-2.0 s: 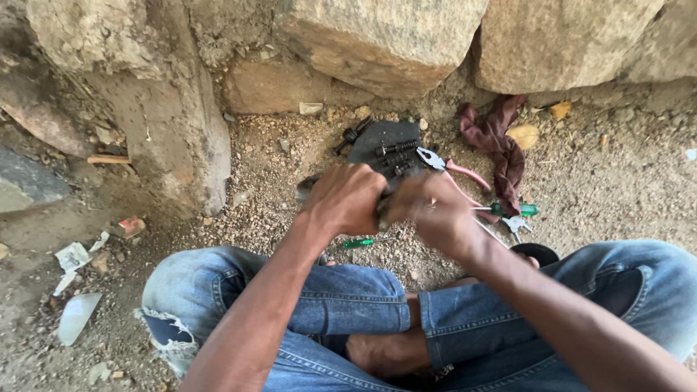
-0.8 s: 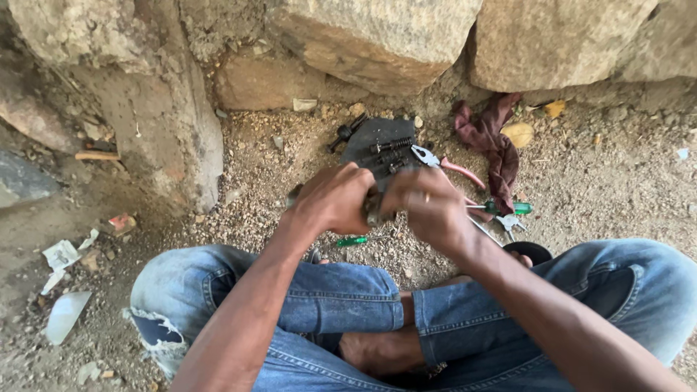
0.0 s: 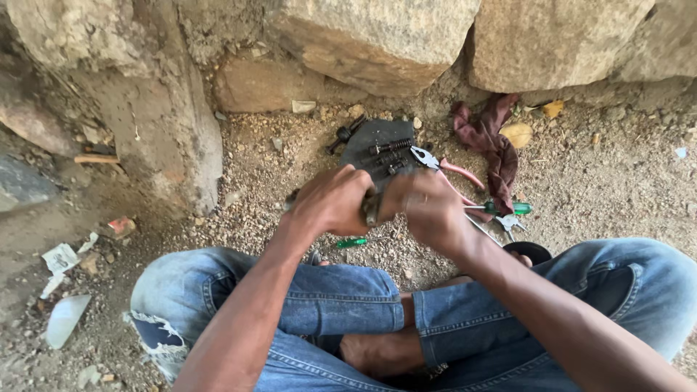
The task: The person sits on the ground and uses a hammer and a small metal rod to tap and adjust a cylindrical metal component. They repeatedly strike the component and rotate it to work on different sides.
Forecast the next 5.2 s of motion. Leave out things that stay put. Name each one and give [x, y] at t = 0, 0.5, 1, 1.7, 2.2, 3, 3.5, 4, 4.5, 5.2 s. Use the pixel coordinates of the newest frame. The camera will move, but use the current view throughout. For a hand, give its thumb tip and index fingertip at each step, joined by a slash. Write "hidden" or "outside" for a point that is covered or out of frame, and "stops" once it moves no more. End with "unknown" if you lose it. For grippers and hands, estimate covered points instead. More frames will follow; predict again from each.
cylindrical metal housing with flange: [371, 207] [378, 203] [376, 200] [383, 191] [381, 193] [383, 194] [386, 191] [384, 192] [383, 196] [384, 190]
left hand: [355, 214]/[356, 210] [369, 199]/[362, 204] [371, 193]/[361, 196] [374, 176]/[371, 176] [376, 175]/[370, 176] [385, 175]/[374, 176] [376, 179]/[375, 181] [380, 173]/[376, 174] [378, 181]/[374, 183] [376, 173]/[371, 182]
right hand: [414, 200]/[388, 211] [414, 183]/[393, 188] [422, 182]/[391, 196] [421, 186]/[397, 182] [422, 181]/[398, 190] [422, 171]/[398, 177] [421, 188]/[394, 200] [422, 176]/[397, 181] [410, 186]/[390, 199] [426, 152]/[413, 154]

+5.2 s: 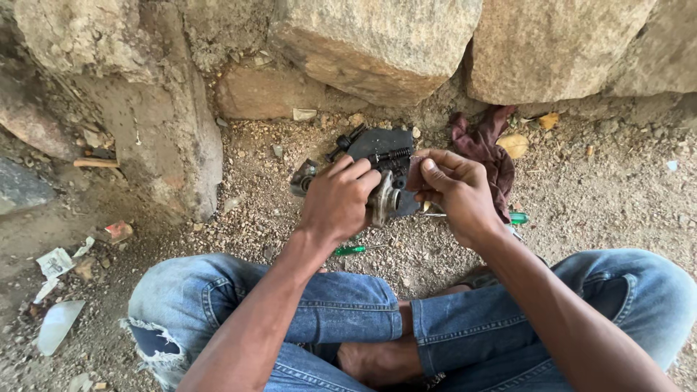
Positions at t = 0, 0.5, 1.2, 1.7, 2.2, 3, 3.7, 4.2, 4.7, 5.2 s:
left hand: [375, 181]/[370, 190] [373, 185]/[370, 188] [374, 190]/[374, 189] [373, 190]/[375, 192] [374, 197]/[374, 201] [378, 197]/[373, 200] [370, 190]/[375, 194] [371, 187]/[370, 190] [371, 189]/[370, 192] [391, 202]/[376, 199]
right hand: [425, 161]/[411, 163] [413, 180]/[411, 165] [418, 187]/[397, 199] [418, 193]/[404, 204] [428, 203]/[406, 206] [418, 197]/[402, 200] [419, 203]/[396, 218] [409, 195]/[404, 201] [419, 194]/[401, 201] [416, 205]/[398, 213]

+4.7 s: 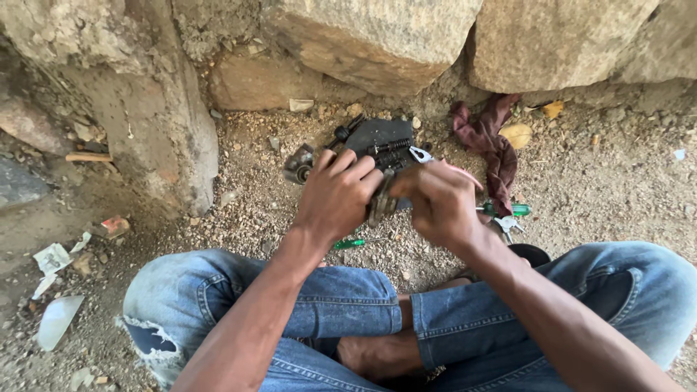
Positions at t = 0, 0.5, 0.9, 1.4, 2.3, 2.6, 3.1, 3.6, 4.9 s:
cylindrical metal housing with flange: [381, 199] [381, 203] [375, 218] [380, 216] [381, 209] [381, 201] [384, 193] stops
small brown and blue sandpaper piece: hidden hidden hidden hidden [409, 179] [397, 189] [406, 178] [411, 181] [400, 183]
left hand: [370, 181]/[370, 184] [390, 194]/[376, 191] [369, 224]/[365, 220] [364, 223]/[364, 220] [359, 226]/[379, 194] [364, 218]/[374, 202] [380, 207]/[381, 183] [382, 212]/[379, 184] [380, 190]/[379, 178]
right hand: [419, 186]/[401, 193] [416, 197]/[397, 205] [417, 206]/[394, 219] [416, 191]/[401, 198] [418, 177]/[410, 176] [400, 188]/[396, 185] [411, 180]/[400, 176] [390, 208]/[395, 176] [414, 176]/[400, 181]

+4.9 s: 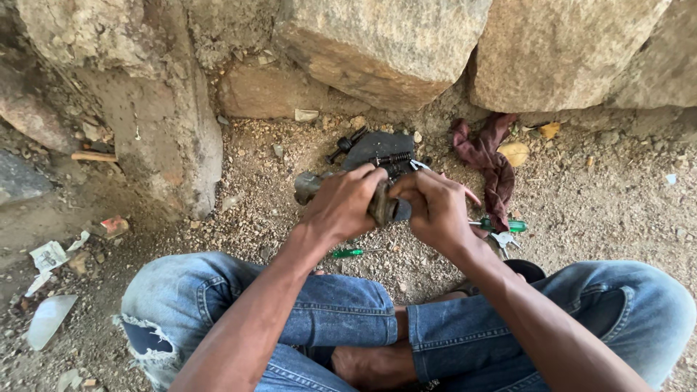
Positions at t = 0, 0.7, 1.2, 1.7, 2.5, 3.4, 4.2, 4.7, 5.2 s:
cylindrical metal housing with flange: [381, 204] [382, 207] [381, 207] [384, 204] [384, 207] [382, 216] [378, 223] [375, 222] [372, 226]
left hand: [380, 201]/[379, 190] [373, 205]/[383, 184] [377, 203]/[384, 192] [387, 204]/[386, 186] [373, 204]/[381, 183] [354, 220]/[375, 200] [358, 227]/[371, 218] [351, 231]/[367, 220] [358, 232]/[367, 222]
right hand: [414, 189]/[399, 193] [413, 195]/[400, 194] [410, 195]/[396, 203] [411, 194]/[402, 191] [413, 193]/[401, 190] [412, 203]/[392, 209] [412, 207]/[389, 215] [409, 219]/[387, 222] [400, 229]/[382, 231]

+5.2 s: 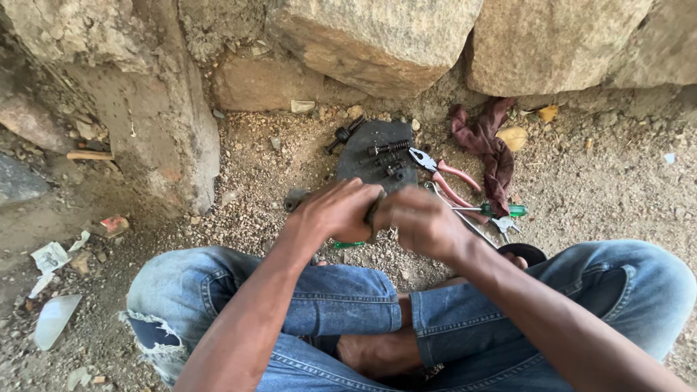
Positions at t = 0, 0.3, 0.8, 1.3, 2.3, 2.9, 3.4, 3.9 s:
cylindrical metal housing with flange: [372, 216] [377, 216] [376, 188] [386, 201] [366, 206] [364, 208] [372, 205] [368, 200]
small brown and blue sandpaper piece: hidden hidden hidden hidden hidden hidden [390, 204] [389, 188]
left hand: [358, 223]/[367, 212] [353, 225]/[363, 214] [366, 201]/[367, 168] [408, 231]/[385, 188] [355, 210]/[348, 193] [357, 211]/[348, 198] [353, 201]/[353, 200] [365, 207]/[356, 168]
right hand: [401, 218]/[382, 220] [414, 191]/[387, 198] [409, 170]/[403, 163] [405, 185]/[395, 181] [401, 224]/[371, 176] [384, 209]/[374, 194] [387, 189]/[392, 196] [392, 172]/[392, 182]

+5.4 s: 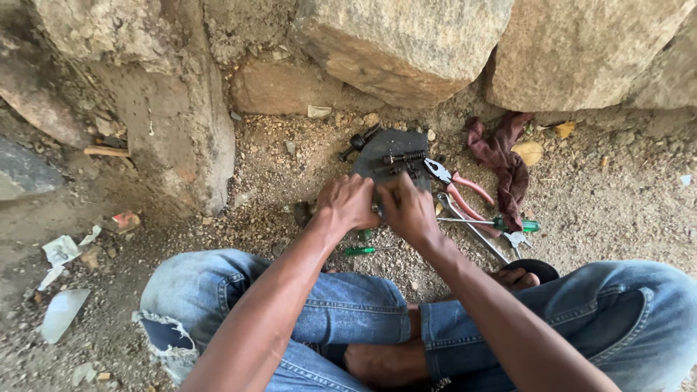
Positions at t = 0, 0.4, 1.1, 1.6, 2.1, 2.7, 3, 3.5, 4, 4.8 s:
cylindrical metal housing with flange: [375, 207] [377, 204] [376, 196] [378, 194] [373, 193] [370, 191] [370, 191] [370, 185] [378, 202] [353, 215]
small brown and blue sandpaper piece: [380, 208] [384, 204] [391, 196] [387, 202] [382, 202] hidden hidden hidden [395, 205] hidden
left hand: [370, 208]/[359, 200] [372, 195]/[365, 199] [361, 195]/[361, 199] [367, 199]/[359, 200] [369, 199]/[360, 197] [362, 200]/[360, 198] [366, 197]/[363, 198] [362, 204]/[358, 200] [362, 207]/[360, 199] [369, 211]/[368, 216]
right hand: [387, 183]/[389, 185] [383, 190]/[389, 190] [398, 189]/[400, 187] [389, 187]/[393, 191] [382, 186]/[389, 187] [385, 186]/[387, 185] [384, 183]/[386, 187] [403, 199]/[402, 198] stops

